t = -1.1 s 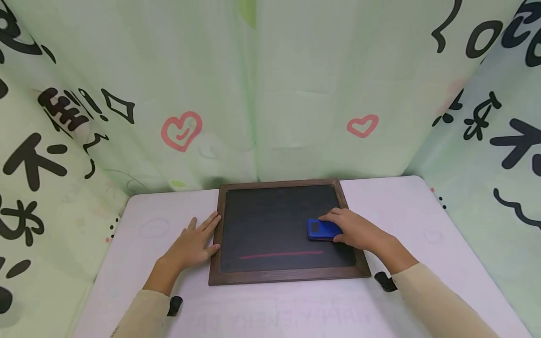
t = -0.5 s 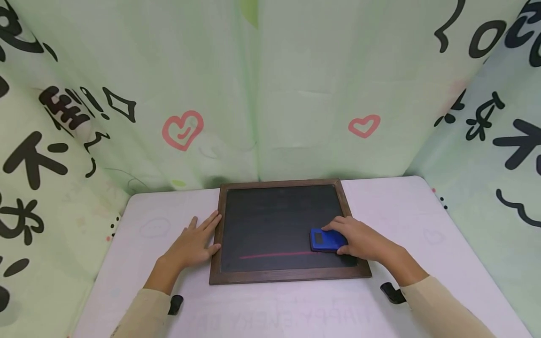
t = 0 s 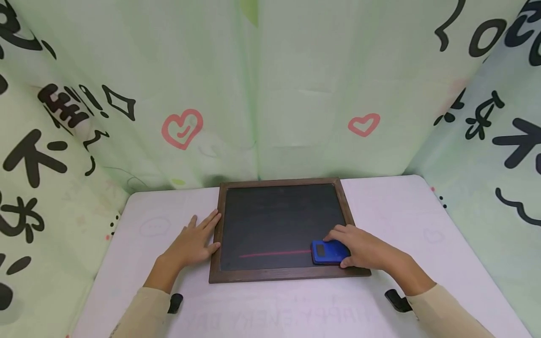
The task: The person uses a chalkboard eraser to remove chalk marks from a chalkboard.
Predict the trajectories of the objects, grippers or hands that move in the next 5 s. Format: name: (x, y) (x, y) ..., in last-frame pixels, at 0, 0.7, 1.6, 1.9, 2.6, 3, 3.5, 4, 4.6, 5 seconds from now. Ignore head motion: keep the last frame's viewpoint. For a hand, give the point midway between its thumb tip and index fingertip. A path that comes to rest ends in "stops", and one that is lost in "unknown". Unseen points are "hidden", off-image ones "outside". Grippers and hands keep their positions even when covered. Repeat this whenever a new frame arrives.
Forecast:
blue chalkboard eraser: (330, 252) (314, 253) (253, 254) (240, 254) (236, 258) (253, 257) (296, 254) (330, 251) (306, 252) (264, 253)
right hand: (337, 253) (321, 252) (262, 252) (249, 252) (245, 255) (263, 254) (306, 253) (339, 251) (314, 251) (272, 251)

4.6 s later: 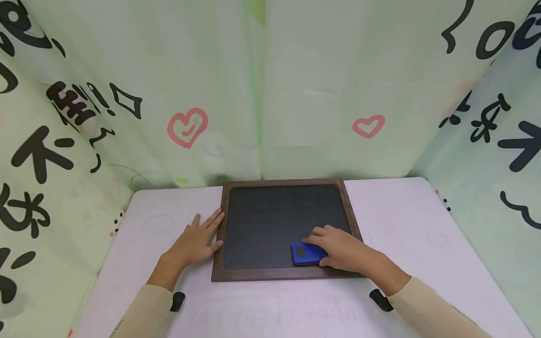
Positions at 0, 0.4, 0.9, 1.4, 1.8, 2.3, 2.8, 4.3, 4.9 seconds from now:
blue chalkboard eraser: (309, 253) (266, 253) (238, 254) (239, 253) (248, 248) (286, 236) (322, 228) (344, 201) (379, 195)
right hand: (317, 252) (275, 251) (248, 253) (249, 251) (259, 245) (293, 234) (330, 227) (354, 203) (386, 195)

